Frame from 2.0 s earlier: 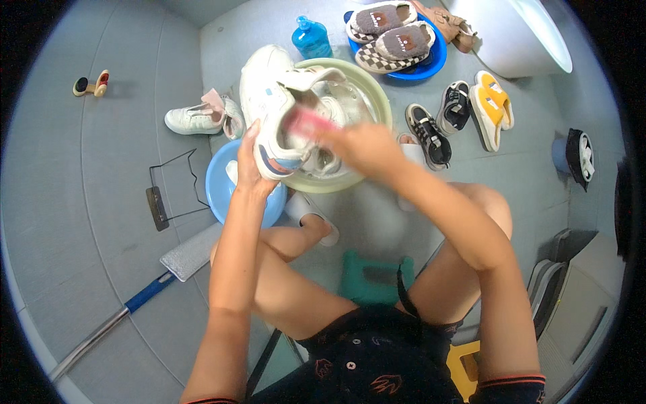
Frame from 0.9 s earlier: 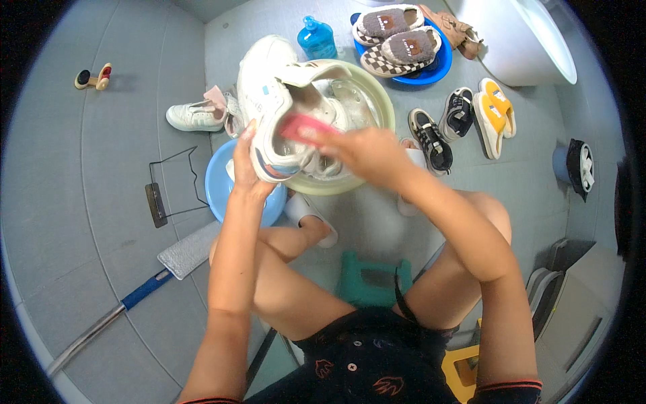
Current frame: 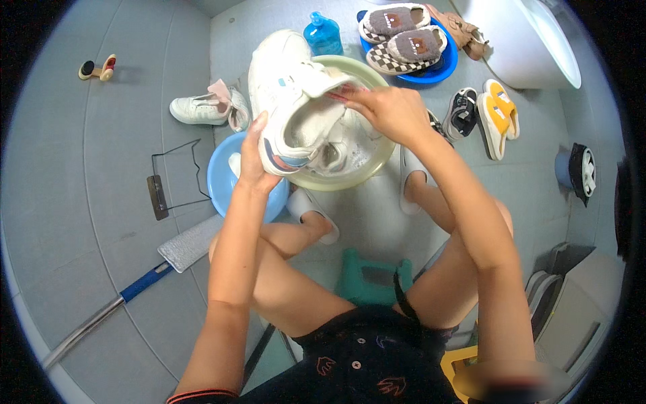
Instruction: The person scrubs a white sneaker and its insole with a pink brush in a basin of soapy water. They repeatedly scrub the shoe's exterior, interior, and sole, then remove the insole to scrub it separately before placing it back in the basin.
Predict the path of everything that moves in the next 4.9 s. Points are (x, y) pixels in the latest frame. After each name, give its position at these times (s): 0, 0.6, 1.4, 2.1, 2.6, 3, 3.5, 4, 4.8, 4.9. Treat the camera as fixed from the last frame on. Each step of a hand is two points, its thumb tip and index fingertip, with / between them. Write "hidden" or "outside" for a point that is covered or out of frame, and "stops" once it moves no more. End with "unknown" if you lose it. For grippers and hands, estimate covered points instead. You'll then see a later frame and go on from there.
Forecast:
white sneaker with blue and pink heel: (290, 99) (293, 97) (294, 90) (311, 94) (289, 96) (301, 99) (287, 95) (303, 86) (296, 91) (303, 90)
pink scrub brush: (343, 95) (333, 129) (336, 143) (353, 138) (323, 174) (330, 169) (326, 158) (356, 171) (332, 170) (338, 165)
left hand: (263, 114)/(292, 101) (266, 122)/(289, 110) (290, 126)/(285, 99) (302, 132)/(297, 106) (278, 136)/(271, 102) (291, 140)/(288, 105) (275, 129)/(283, 107) (296, 122)/(288, 93) (286, 122)/(285, 97) (294, 124)/(284, 94)
right hand: (351, 110)/(345, 102) (347, 141)/(336, 129) (346, 160)/(332, 147) (360, 151)/(343, 148) (337, 178)/(321, 177) (335, 175)/(321, 175) (336, 174)/(322, 159) (343, 150)/(325, 169) (344, 183)/(327, 160) (346, 167)/(326, 167)

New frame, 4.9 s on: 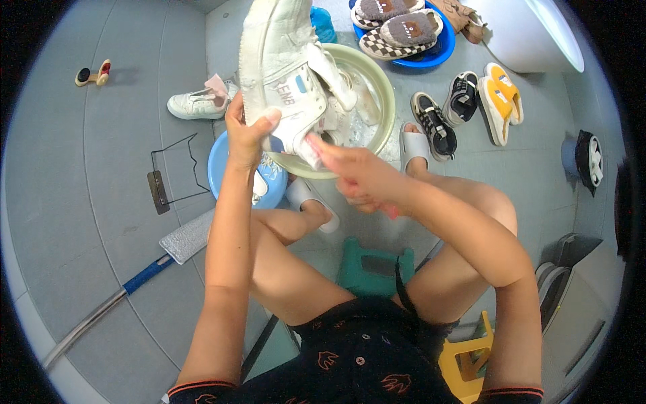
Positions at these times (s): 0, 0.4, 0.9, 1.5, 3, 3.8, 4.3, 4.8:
white sneaker with blue and pink heel: (285, 79) (304, 70) (284, 77) (316, 98) (298, 103) (295, 103) (295, 98) (247, 88)
pink scrub brush: (321, 151) (376, 97) (315, 106) (321, 74) (316, 85) (355, 64) (357, 73) (374, 71)
left hand: (276, 113)/(268, 84) (292, 105)/(290, 78) (286, 99)/(281, 85) (306, 100)/(315, 95) (274, 88)/(306, 84) (268, 103)/(299, 97) (268, 96)/(296, 87) (255, 94)/(232, 88)
right hand: (329, 153)/(310, 154) (375, 70)/(349, 80) (321, 126)/(315, 100) (335, 105)/(326, 75) (334, 114)/(320, 91) (363, 92)/(354, 72) (367, 102)/(360, 83) (384, 93)/(376, 70)

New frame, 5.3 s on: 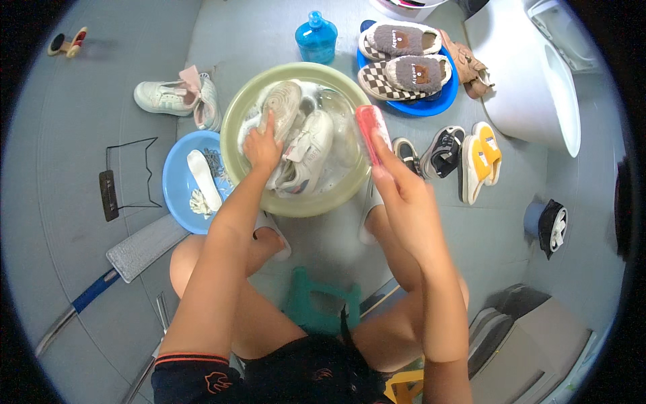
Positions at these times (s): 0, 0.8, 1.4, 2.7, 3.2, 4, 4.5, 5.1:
white sneaker with blue and pink heel: (280, 109) (268, 84) (289, 106) (226, 90) (235, 86) (298, 99) (269, 97) (274, 91)
pink scrub brush: (372, 139) (381, 132) (387, 132) (360, 134) (369, 145) (327, 172) (326, 167) (324, 160)
left hand: (280, 143)/(272, 112) (267, 120)/(242, 76) (288, 144)/(272, 108) (215, 143)/(235, 107) (217, 150)/(246, 99) (288, 168)/(291, 100) (253, 144)/(275, 101) (262, 151)/(267, 96)
right hand: (379, 170)/(377, 138) (385, 166)/(385, 132) (390, 167)/(392, 133) (349, 160)/(364, 131) (349, 156)/(343, 154) (303, 164)/(297, 160) (319, 136)/(296, 144) (310, 145)/(299, 142)

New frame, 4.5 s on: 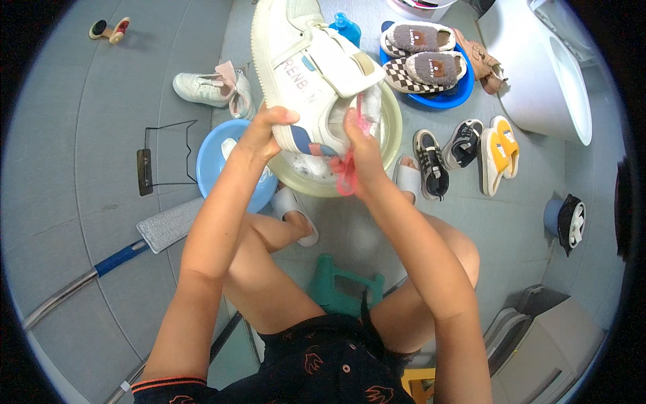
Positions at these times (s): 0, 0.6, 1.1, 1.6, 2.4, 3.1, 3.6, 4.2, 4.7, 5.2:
white sneaker with blue and pink heel: (305, 79) (307, 74) (350, 84) (349, 102) (309, 93) (242, 78) (235, 53) (261, 74) stops
white sneaker with blue and pink heel: (338, 133) (338, 133) (338, 133) (338, 133) (338, 133) (338, 133) (338, 133) (338, 133) (338, 129) (328, 123)
pink scrub brush: (353, 141) (352, 137) (365, 132) (360, 151) (355, 132) (373, 109) (339, 127) (362, 119) (365, 114) (362, 126)
left hand: (292, 115)/(308, 85) (299, 121)/(302, 81) (313, 145)/(314, 74) (310, 149)/(317, 78) (317, 156)/(284, 78) (235, 79)/(219, 72) (218, 56)/(204, 54) (299, 95)/(296, 76) (324, 147)/(318, 130) (313, 138)/(314, 141)
right hand: (347, 113)/(326, 123) (339, 122)/(329, 123) (375, 92)/(356, 87) (359, 85)/(338, 86) (354, 90)/(343, 88) (372, 90)/(364, 92) (341, 108)/(326, 117) (358, 100)/(344, 112) (346, 122)/(357, 125) (349, 132)/(348, 134)

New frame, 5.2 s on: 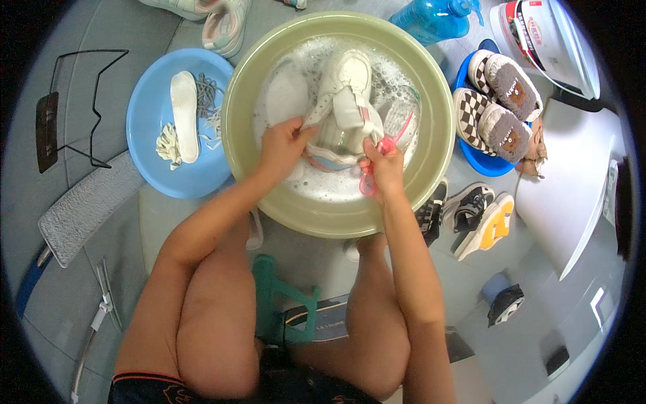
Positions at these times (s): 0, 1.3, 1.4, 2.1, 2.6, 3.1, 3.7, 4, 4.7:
white sneaker with blue and pink heel: (343, 111) (348, 101) (356, 104) (345, 100) (319, 108) (323, 120) (342, 165) (330, 148) (347, 78)
pink scrub brush: (388, 144) (385, 158) (383, 157) (385, 141) (398, 126) (403, 128) (426, 120) (438, 120) (376, 141)
left hand: (316, 129)/(314, 132) (321, 149)/(325, 102) (321, 148)/(341, 109) (325, 165)/(296, 86) (277, 161)/(305, 123) (296, 161)/(310, 141) (313, 189)/(328, 162) (299, 173)/(318, 153) (353, 159)/(307, 99)
right hand: (366, 141)/(363, 141) (383, 149)/(376, 145) (379, 149)/(372, 146) (396, 128)/(385, 112) (406, 113)/(395, 88) (416, 112)/(415, 89) (445, 111)/(417, 120) (445, 116)/(426, 109) (392, 139)/(364, 166)

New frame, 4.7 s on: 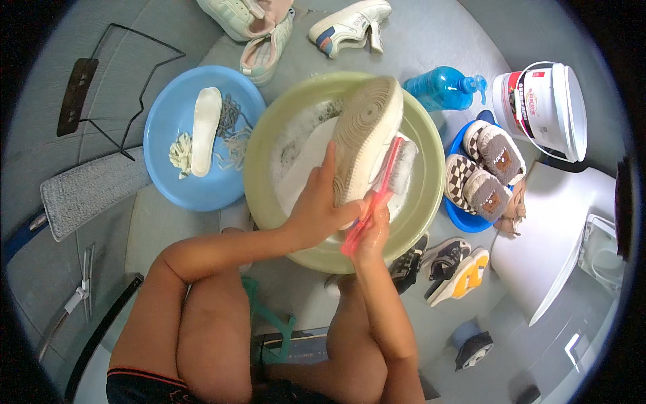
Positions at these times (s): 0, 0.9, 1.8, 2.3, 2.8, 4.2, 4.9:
white sneaker with blue and pink heel: (365, 136) (338, 59) (298, 50) stops
pink scrub brush: (378, 194) (414, 204) (381, 202) (365, 193) (343, 157) (366, 158) (333, 206)
white insole: (308, 162) (308, 162) (336, 140) (336, 160) (338, 152) (327, 196) (320, 178)
left hand: (358, 207)/(327, 147) (298, 78)/(302, 74) (316, 170)/(320, 134) (321, 143)/(339, 153) (316, 140)/(341, 150) (329, 162)/(349, 178) (312, 145)/(341, 158)
right hand: (392, 194)/(365, 213) (422, 201)/(392, 198) (376, 205)/(374, 197) (357, 210)/(370, 190) (342, 187)/(344, 161) (356, 182)/(363, 158) (334, 236)/(335, 209)

